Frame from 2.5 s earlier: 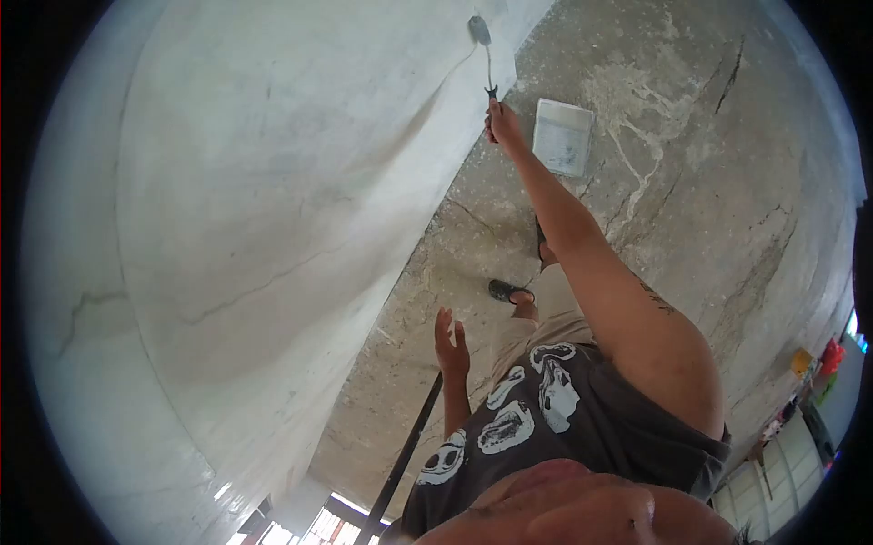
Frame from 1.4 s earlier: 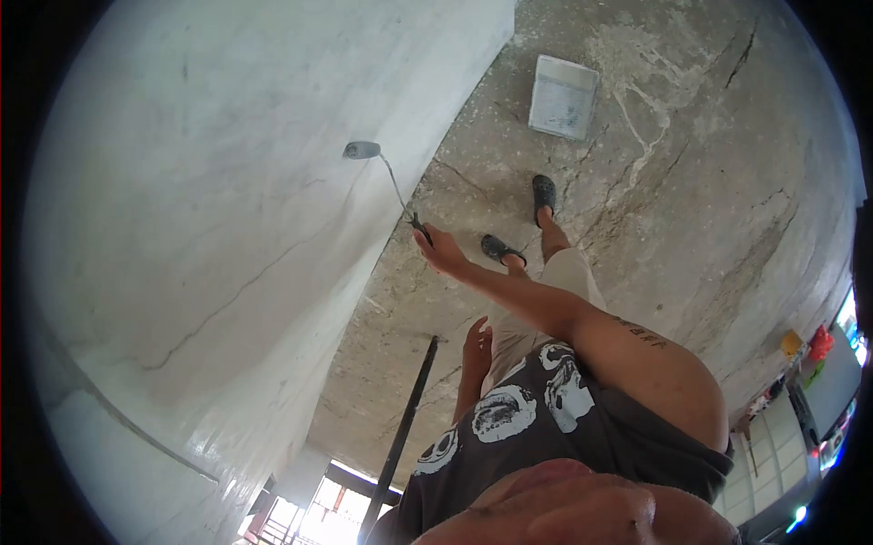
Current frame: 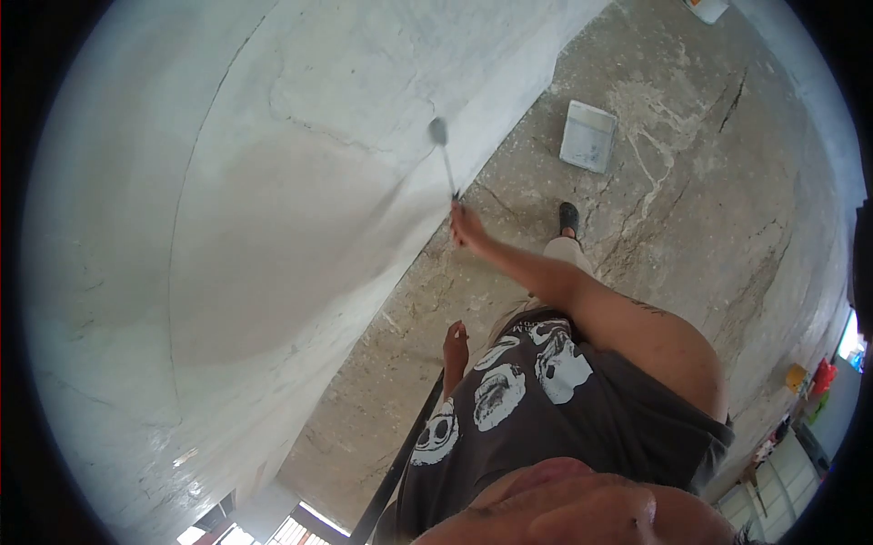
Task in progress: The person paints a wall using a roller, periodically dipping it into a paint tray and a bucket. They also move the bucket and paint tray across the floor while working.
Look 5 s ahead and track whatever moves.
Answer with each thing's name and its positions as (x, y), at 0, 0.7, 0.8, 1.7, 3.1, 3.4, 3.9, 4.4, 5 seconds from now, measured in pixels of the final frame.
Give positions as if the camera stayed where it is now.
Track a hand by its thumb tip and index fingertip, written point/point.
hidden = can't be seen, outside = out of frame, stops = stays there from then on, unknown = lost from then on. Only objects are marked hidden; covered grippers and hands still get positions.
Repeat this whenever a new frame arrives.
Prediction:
small paint roller with black handle: (449, 174) (511, 104) (527, 86) (566, 43) (519, 97) (529, 87) (517, 102) (512, 100) (507, 118)
left hand: (463, 324)/(459, 321) (499, 285)/(496, 283) (511, 276)/(507, 280) (522, 254)/(516, 262) (541, 236)/(541, 247) (532, 262)/(533, 269) (515, 353)/(518, 353) (520, 352)/(527, 351) (541, 351)/(545, 351)
right hand: (452, 203)/(453, 220) (522, 133)/(523, 150) (536, 111)/(536, 127) (568, 60)/(566, 75) (532, 120)/(533, 132) (528, 106)/(525, 119) (518, 112)/(518, 129) (518, 107)/(517, 121) (518, 129)/(523, 142)

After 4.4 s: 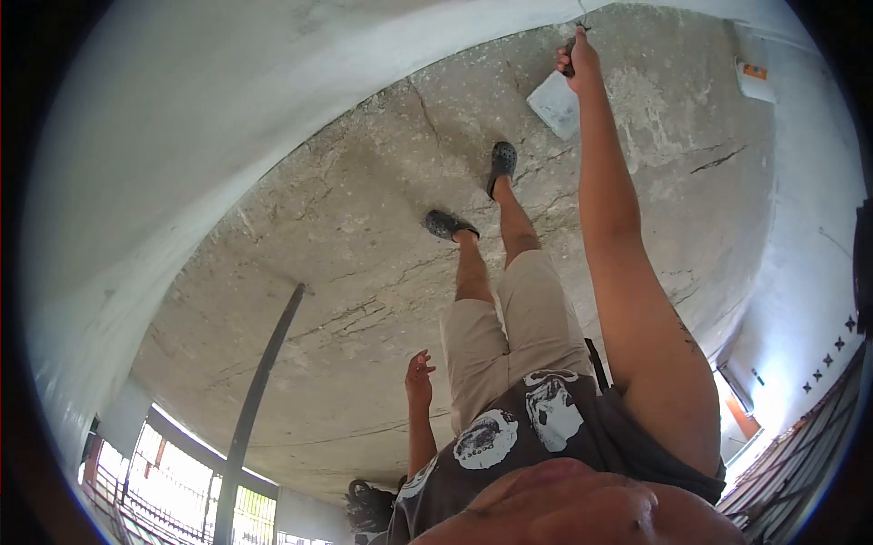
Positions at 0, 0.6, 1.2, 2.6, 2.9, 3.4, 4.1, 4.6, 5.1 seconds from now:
small paint roller with black handle: (582, 16) (568, 32) (420, 75) (400, 78) (343, 119) (449, 54) (493, 43) (526, 26) (555, 17)
left hand: (420, 357)/(425, 351) (445, 359)/(447, 353) (455, 354)/(455, 348) (448, 356)/(450, 349) (434, 337)/(431, 327) (445, 258)/(430, 241) (462, 120)/(457, 108) (510, 120)/(500, 103) (526, 137)/(507, 133)
right hand: (582, 30)/(568, 44) (573, 57)/(567, 79) (422, 124)/(424, 139) (396, 117)/(390, 150) (360, 165)/(369, 179) (444, 86)/(430, 119) (498, 88)/(483, 111) (531, 71)/(515, 87) (563, 61)/(547, 81)

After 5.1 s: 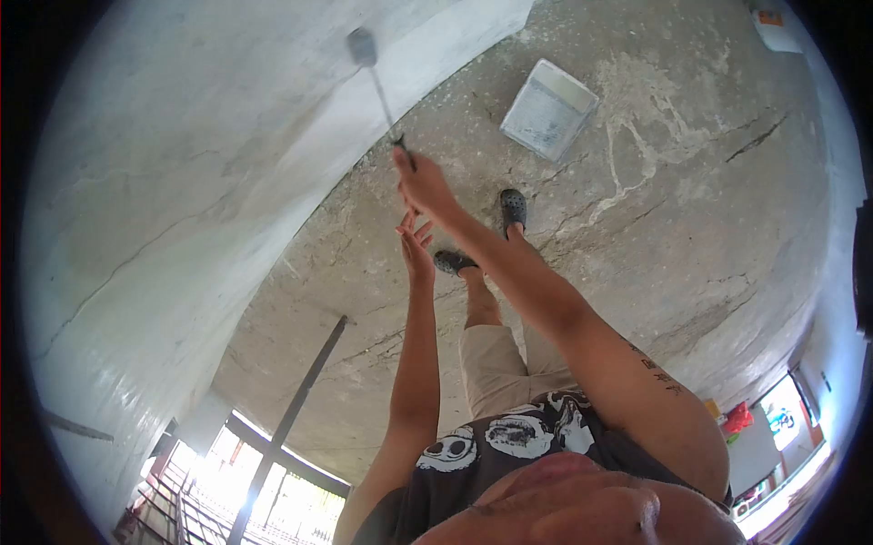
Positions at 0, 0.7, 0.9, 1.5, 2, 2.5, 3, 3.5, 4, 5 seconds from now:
small paint roller with black handle: (382, 99) (457, 45) (456, 32) (457, 34) (464, 33) (516, 42) (529, 69) (561, 108) (568, 92) (570, 152)
left hand: (394, 229)/(407, 213) (418, 238)/(424, 216) (416, 241)/(421, 219) (451, 188)/(443, 177) (465, 180)/(455, 171) (474, 187)/(464, 177) (475, 186)/(464, 177) (478, 183)/(469, 176) (477, 186)/(467, 177) (484, 180)/(473, 172)
right hand: (397, 148)/(401, 167) (475, 114)/(485, 115) (473, 86)/(481, 88) (469, 66)/(474, 63) (476, 66)/(484, 62) (523, 78)/(526, 78) (545, 87)/(552, 92) (567, 118)/(568, 125) (566, 106)/(567, 112) (573, 173)/(575, 171)

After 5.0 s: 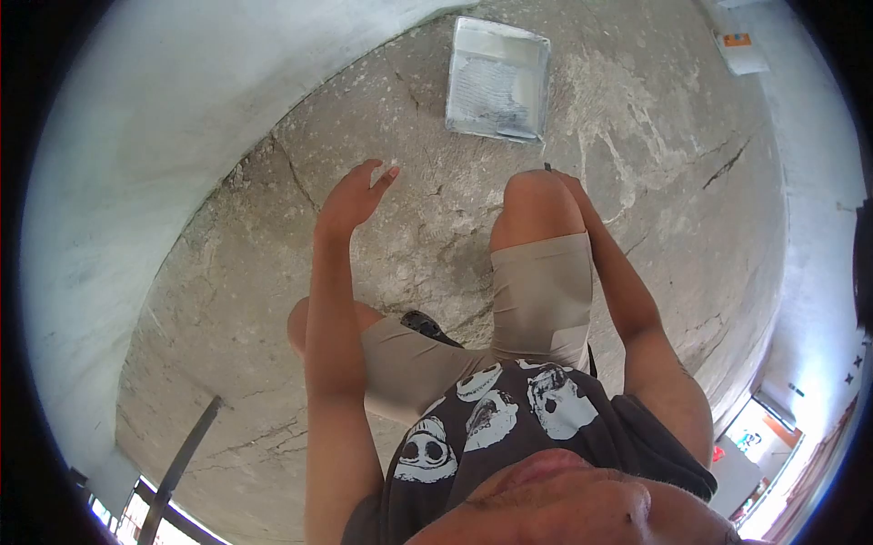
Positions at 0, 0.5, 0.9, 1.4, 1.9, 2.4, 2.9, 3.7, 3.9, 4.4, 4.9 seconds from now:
small paint roller with black handle: (542, 150) (536, 97) (536, 61) outside outside outside outside outside outside outside outside
right hand: (546, 182)/(547, 181) (536, 119)/(537, 120) (540, 82)/(541, 93) outside outside outside outside (458, 16)/outside outside (462, 16)/outside (456, 38)/(463, 23)

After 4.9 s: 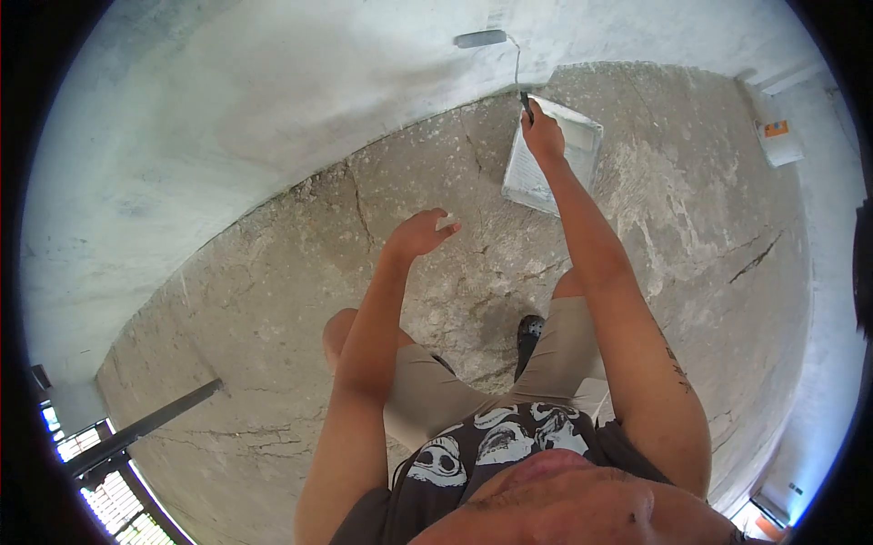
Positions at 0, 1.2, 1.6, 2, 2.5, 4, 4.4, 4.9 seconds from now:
small paint roller with black handle: (517, 74) (527, 34) (494, 74) (508, 11) outside (479, 44) (481, 16) (475, 74)
right hand: (524, 114)/(531, 101) (539, 64)/(543, 56) (500, 112)/(509, 96) (506, 56)/(520, 41) (485, 31)/(497, 10) (471, 85)/(479, 80) (477, 54)/(491, 36) (486, 120)/(494, 99)

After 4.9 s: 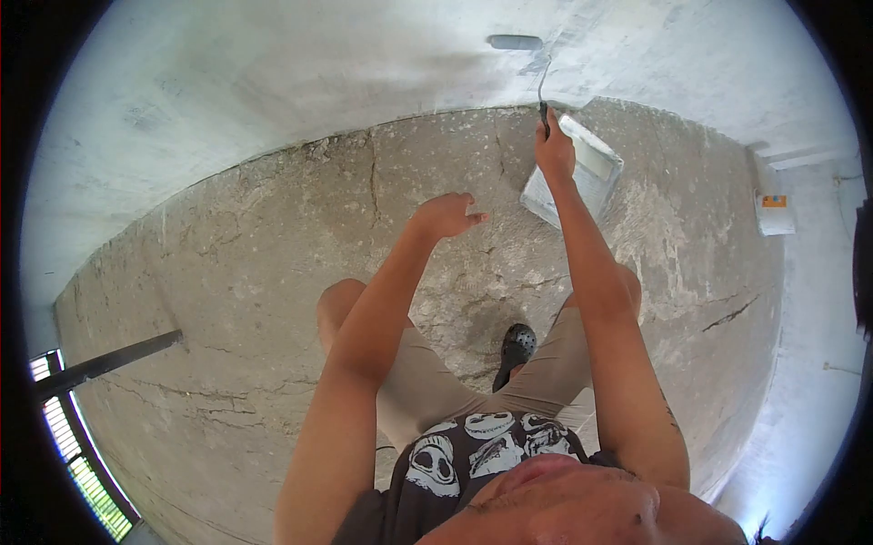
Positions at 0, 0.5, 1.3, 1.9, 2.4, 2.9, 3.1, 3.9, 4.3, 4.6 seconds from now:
small paint roller with black handle: (542, 80) (529, 39) (525, 58) (500, 102) (520, 75) (570, 59) (546, 71) (644, 54) (633, 77) (653, 80)
left hand: (484, 219)/(466, 202) (486, 218)/(469, 202) (478, 212)/(463, 198) (485, 218)/(468, 199) (487, 215)/(469, 200) (491, 217)/(475, 200) (490, 216)/(472, 200) (496, 214)/(476, 198) (532, 212)/(515, 193) (568, 191)/(552, 169)
right hand: (540, 125)/(550, 109) (518, 82)/(534, 65) (523, 105)/(536, 86) (496, 141)/(508, 121) (510, 115)/(526, 96) (556, 66)/(569, 58) (531, 86)/(548, 77) (631, 70)/(638, 65) (627, 100)/(637, 88) (650, 101)/(657, 91)

